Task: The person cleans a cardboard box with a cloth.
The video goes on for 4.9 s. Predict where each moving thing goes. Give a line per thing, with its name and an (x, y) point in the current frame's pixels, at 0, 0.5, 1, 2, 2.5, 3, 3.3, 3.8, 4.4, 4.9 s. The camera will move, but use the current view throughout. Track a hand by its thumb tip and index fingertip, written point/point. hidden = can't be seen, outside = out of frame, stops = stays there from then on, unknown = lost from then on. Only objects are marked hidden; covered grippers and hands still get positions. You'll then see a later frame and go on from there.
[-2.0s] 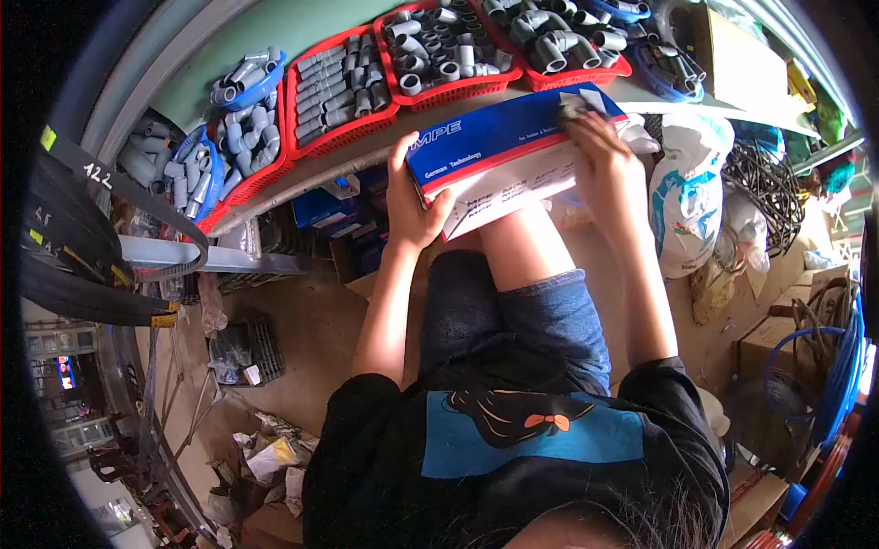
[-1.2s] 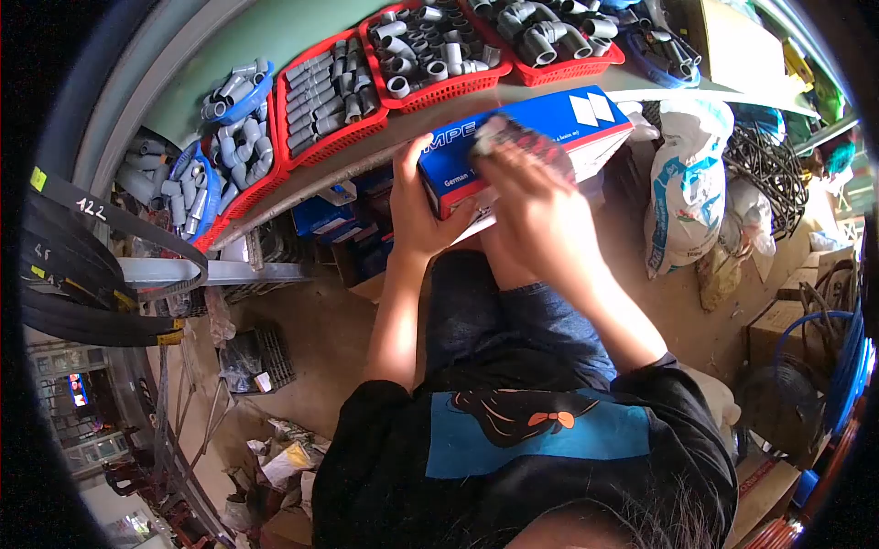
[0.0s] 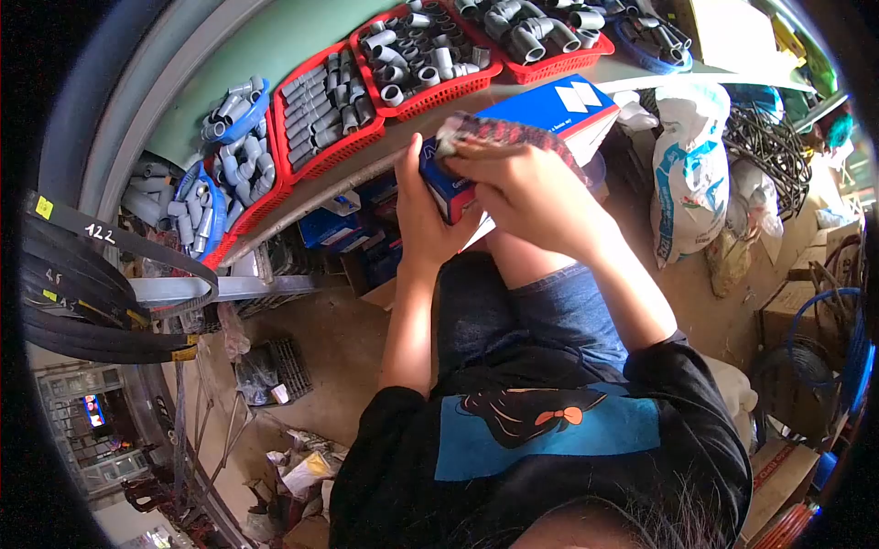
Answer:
blue MPE cardboard box: (522, 137) (515, 157) (526, 160) (511, 170) (525, 166) (529, 163) (515, 166) stops
dark patterned cloth: (501, 137) (582, 78) (624, 172) (522, 178) (497, 160) (486, 160) (516, 163) (520, 167) (511, 147) (554, 123)
left hand: (484, 199)/(411, 137) (491, 214)/(406, 144) (488, 234)/(495, 196) (393, 166)/(422, 164) (398, 169)/(406, 159) (398, 178)/(401, 163) (400, 172)/(406, 160) (400, 166)/(409, 153) (409, 160)/(415, 146) (407, 158)/(408, 143)
right hand: (483, 183)/(456, 163) (583, 94)/(566, 78) (640, 119)/(628, 109) (480, 219)/(460, 186) (433, 205)/(426, 160) (438, 216)/(425, 182) (480, 203)/(463, 176) (494, 205)/(471, 179) (521, 174)/(504, 142) (561, 152)/(555, 136)

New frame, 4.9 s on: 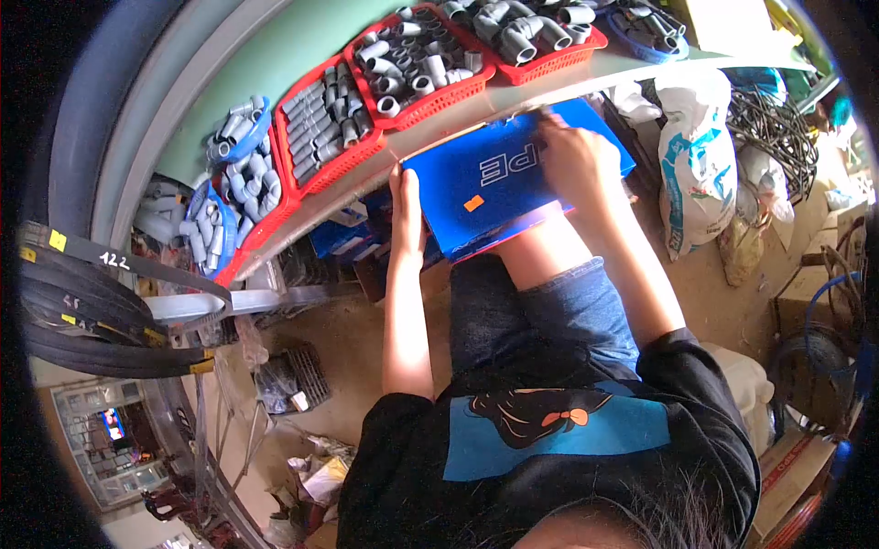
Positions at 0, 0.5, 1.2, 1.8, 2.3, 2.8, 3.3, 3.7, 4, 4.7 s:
blue MPE cardboard box: (511, 176) (501, 177) (506, 180) (514, 176) (539, 208) (534, 224) (590, 224) (656, 252) (672, 288) (681, 312)
dark patterned cloth: (549, 124) (566, 100) (515, 178) (572, 185) (663, 263) (644, 201) (692, 272) (732, 323) (733, 361) (728, 305)
left hand: (405, 169)/(406, 153) (398, 191)/(396, 173) (397, 192)/(395, 175) (404, 198)/(395, 177) (397, 242)/(394, 218) (356, 221)/(378, 237) (411, 199)/(432, 241) (530, 206)/(532, 237) (589, 229)/(592, 235) (631, 342)/(650, 274)
right hand: (559, 152)/(551, 136) (565, 121)/(558, 107) (545, 208)/(517, 183) (584, 220)/(579, 181) (657, 222)/(643, 208) (657, 212)/(639, 196) (688, 218)/(676, 207) (752, 274)/(741, 259) (763, 327)/(762, 311) (721, 326)/(731, 301)

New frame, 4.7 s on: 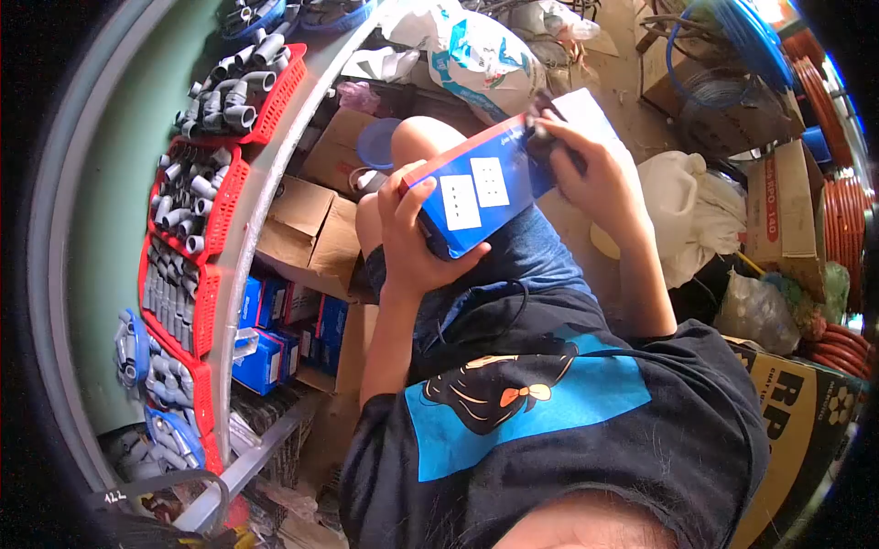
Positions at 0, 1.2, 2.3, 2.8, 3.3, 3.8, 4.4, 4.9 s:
blue MPE cardboard box: (497, 178) (434, 144) (442, 138) (446, 144) (445, 146) (443, 146) (443, 150) (498, 113)
dark patterned cloth: (547, 130) (417, 139) (385, 158) (439, 155) (522, 107) (505, 103) (467, 99) (533, 83)
left hand: (488, 242)/(427, 180) (427, 199)/(355, 157) (436, 199)/(366, 163) (439, 202)/(368, 165) (440, 192)/(369, 156) (435, 189)/(364, 157) (413, 178)/(352, 144) (473, 127)/(418, 82)
right hand: (558, 151)/(547, 124) (440, 149)/(416, 138) (408, 178)/(379, 160) (462, 173)/(437, 150) (518, 104)/(512, 98) (492, 91)/(480, 85) (468, 102)/(450, 90) (537, 111)/(518, 62)

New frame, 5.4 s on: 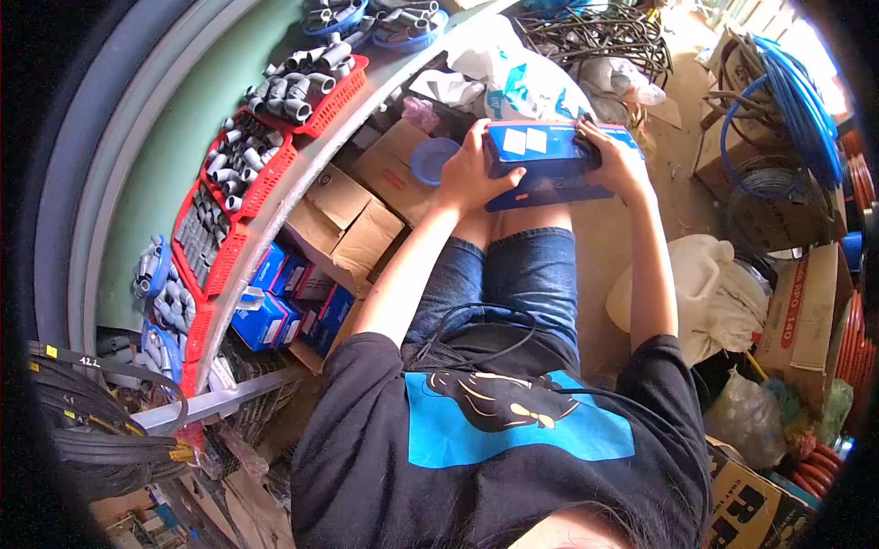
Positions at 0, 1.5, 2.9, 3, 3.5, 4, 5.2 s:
blue MPE cardboard box: (552, 162) (473, 165) (528, 159) (529, 162) (521, 161) (522, 162) (515, 163)
dark patterned cloth: (589, 143) (487, 115) (482, 144) (485, 153) (475, 145) (491, 175) (570, 154)
left hand: (520, 173)/(484, 120) (462, 227)/(475, 197) (473, 150)/(451, 141) (469, 159)/(452, 143) (464, 160)/(444, 152) (476, 177)/(460, 151) (460, 153)/(444, 144)
right hand: (587, 179)/(578, 120) (476, 125)/(480, 119) (475, 152)/(468, 135) (484, 168)/(471, 148) (477, 162)/(465, 136) (502, 188)/(479, 164) (565, 161)/(562, 151)

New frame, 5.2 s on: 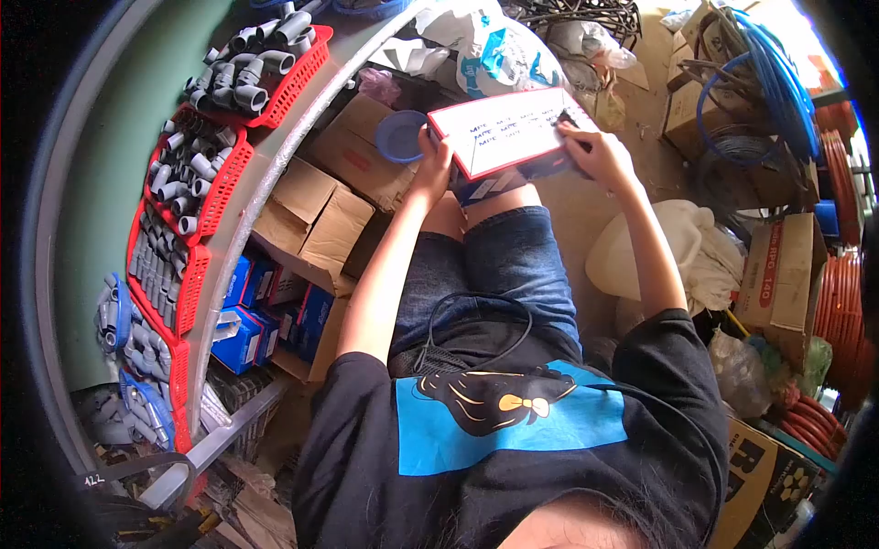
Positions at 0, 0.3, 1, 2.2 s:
left hand: (448, 134)/(424, 122) (455, 137)/(420, 122) (466, 148)/(432, 126) (448, 137)/(422, 132)
right hand: (567, 142)/(561, 129) (581, 129)/(576, 112) (513, 134)/(492, 108) (550, 102)/(547, 88)

